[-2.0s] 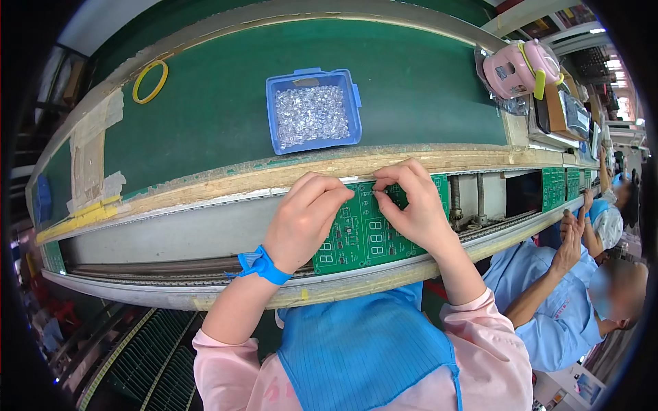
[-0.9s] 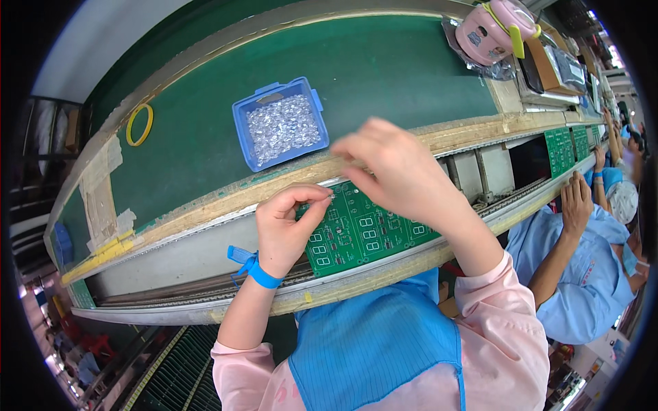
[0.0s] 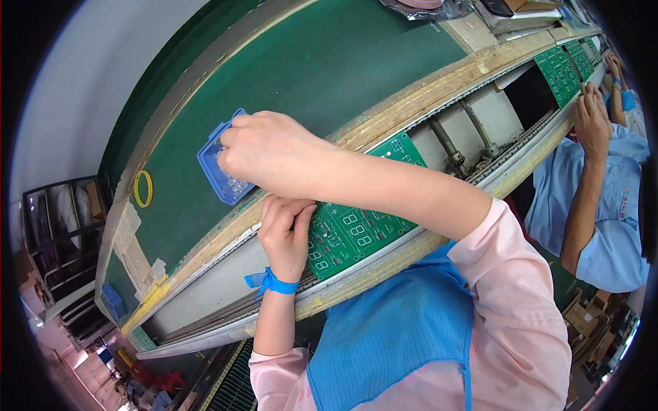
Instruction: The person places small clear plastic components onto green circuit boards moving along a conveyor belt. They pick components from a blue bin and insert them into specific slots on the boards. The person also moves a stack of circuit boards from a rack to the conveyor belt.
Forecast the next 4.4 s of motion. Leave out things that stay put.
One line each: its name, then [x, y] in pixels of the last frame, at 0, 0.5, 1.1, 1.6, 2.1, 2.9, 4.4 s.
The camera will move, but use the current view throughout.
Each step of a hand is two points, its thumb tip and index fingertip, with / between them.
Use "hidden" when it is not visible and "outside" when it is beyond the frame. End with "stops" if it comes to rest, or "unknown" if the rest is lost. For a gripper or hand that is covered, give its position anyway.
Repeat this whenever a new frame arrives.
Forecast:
small clear LED: [306, 201] [319, 194] [325, 188] [329, 182] [322, 188] stops
small clear LED: hidden [320, 128] [317, 139] [317, 141] [340, 110] [378, 199] [381, 193]
left hand: [310, 206]/[308, 201] [313, 206]/[308, 202] [315, 207]/[312, 199] [319, 203]/[322, 192] [313, 226]/[297, 211] [243, 166]/[240, 149] [313, 211]/[310, 199]
right hand: [248, 168]/[243, 160] [331, 130]/[330, 127] [329, 141]/[324, 134] [331, 144]/[325, 138] [344, 113]/[339, 106] [385, 203]/[374, 193] [388, 198]/[387, 179]

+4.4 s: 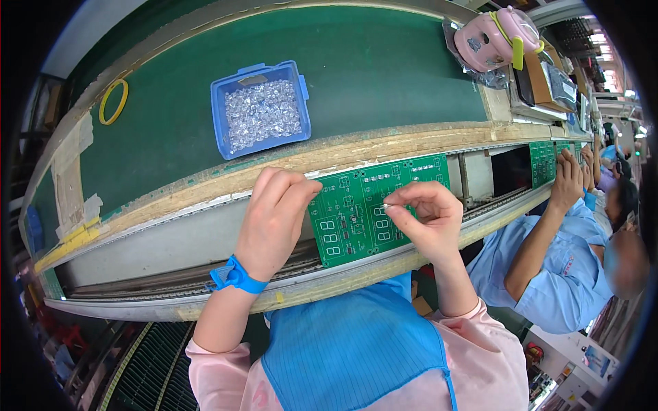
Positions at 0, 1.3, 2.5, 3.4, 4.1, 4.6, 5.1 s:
small clear LED: [386, 206] [372, 189] stops
right hand: [389, 212]/[399, 195] [382, 190]/[389, 177] [383, 192]/[396, 177] [384, 194]/[380, 188] [385, 182]/[392, 175] [269, 120]/[271, 117] [299, 112]/[298, 109]

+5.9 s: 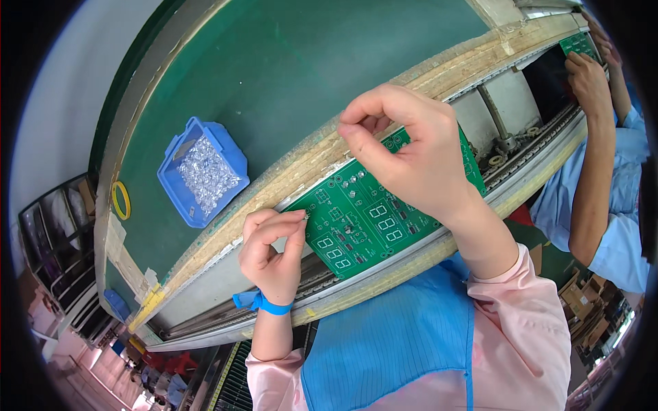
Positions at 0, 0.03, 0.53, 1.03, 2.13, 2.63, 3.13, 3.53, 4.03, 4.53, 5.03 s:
small clear LED: [306, 216] [307, 215] [310, 210] [311, 210] [334, 192] stops
small clear LED: [338, 122] [338, 122] [332, 125] [332, 125] [350, 181] [338, 247] [339, 187] [341, 185] [338, 187] hidden hidden
small clear LED: hidden hidden hidden hidden hidden hidden [200, 196] [255, 238] [279, 234] [265, 260] [277, 279]
left hand: [304, 222]/[296, 225] [304, 221]/[296, 222] [303, 215]/[298, 212] [305, 216]/[299, 214] [251, 190]/[227, 169] [212, 176]/[214, 174] [210, 192]/[205, 186] [268, 230]/[262, 226] [288, 235]/[286, 224] [279, 253]/[272, 240] [287, 271]/[277, 265]
right hand: [352, 126]/[356, 121] [351, 126]/[356, 121] [349, 126]/[350, 123] [347, 128]/[350, 124] [353, 182]/[340, 172] [345, 249]/[334, 242] [350, 187]/[342, 183] [351, 184]/[343, 181] [350, 189]/[340, 184] [276, 187]/[260, 172] [231, 176]/[229, 172]

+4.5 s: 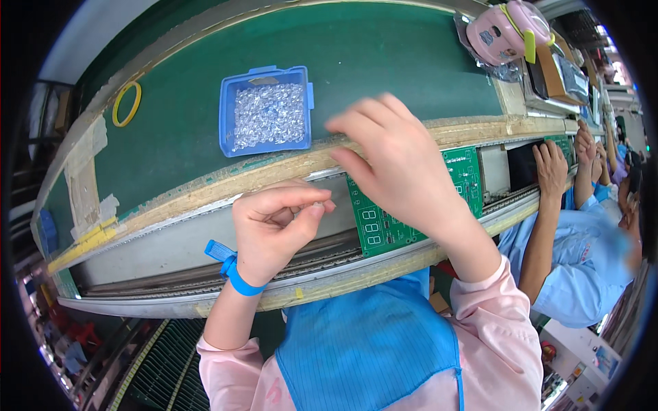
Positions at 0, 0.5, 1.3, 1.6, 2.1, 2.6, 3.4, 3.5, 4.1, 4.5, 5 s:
small clear LED: [325, 202] [338, 221] [342, 190] [349, 188] [348, 187] [358, 188] [356, 182] stops
small clear LED: hidden hidden [386, 124] [381, 131] [385, 130] [386, 148] [369, 182] stops
left hand: [319, 210]/[326, 192] [324, 228]/[327, 214] [328, 196]/[330, 193] [335, 194]/[337, 189] [334, 191]/[335, 187] [348, 190]/[343, 185] [351, 204]/[340, 198] [353, 204]/[341, 198] [359, 204]/[343, 198] [361, 203]/[345, 198] [317, 165]/[307, 160]
right hand: [343, 150]/[340, 131] [283, 130]/[283, 125] [396, 134]/[388, 122] [394, 141]/[388, 131] [397, 141]/[392, 131] [392, 151]/[384, 136] [381, 187]/[376, 181] [381, 187]/[376, 176] [380, 181]/[365, 145] [384, 180]/[368, 141] [384, 179]/[368, 139]

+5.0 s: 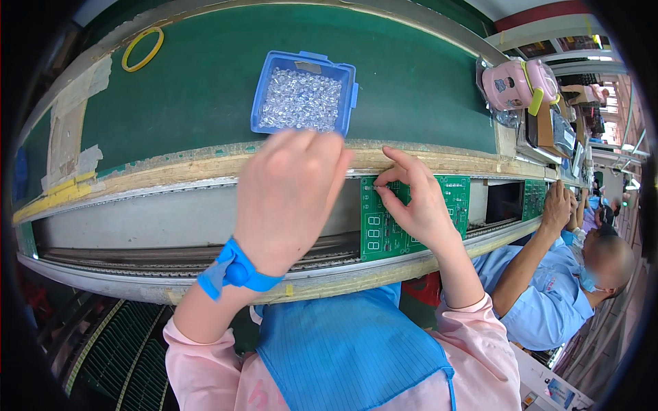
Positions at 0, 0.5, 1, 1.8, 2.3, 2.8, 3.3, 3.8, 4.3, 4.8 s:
small clear LED: hidden hidden hidden [368, 200] [379, 215] [377, 213] [369, 197] [371, 195] [367, 196] hidden
left hand: [342, 162]/[333, 156] [293, 122]/[301, 117] [305, 106]/[306, 103] [362, 204]/[361, 194] [367, 222]/[372, 211] [365, 212]/[366, 212] [341, 189]/[339, 185] [342, 191]/[340, 184] [339, 190]/[338, 182] [329, 188]/[330, 182]
right hand: [387, 190]/[387, 150] [386, 190]/[388, 149] [385, 189]/[387, 149] [386, 195]/[382, 159] [382, 214]/[389, 198] [379, 211]/[392, 200] [377, 199]/[382, 188] [377, 199]/[382, 188] [375, 199]/[381, 191] [358, 225]/[369, 223]

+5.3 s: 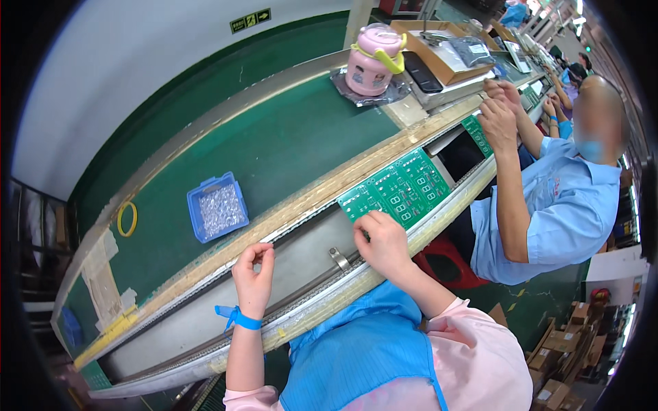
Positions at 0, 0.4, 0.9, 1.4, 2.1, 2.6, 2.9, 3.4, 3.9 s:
green circuit board: [397, 193] [436, 170] [437, 182] stops
green circuit board: hidden hidden hidden hidden outside outside [192, 398] [224, 301] [246, 287]
left hand: [269, 251]/[269, 247] [270, 252]/[270, 249] [282, 256]/[282, 251] [276, 298]/[268, 288] outside outside outside outside outside
right hand: [359, 231]/[360, 231] [394, 203]/[392, 197] [341, 252]/[349, 251] [310, 283]/[326, 275] [299, 267]/[316, 259] [293, 285]/[288, 277] outside/[222, 365] [265, 271]/[248, 269] [279, 256]/[264, 255]

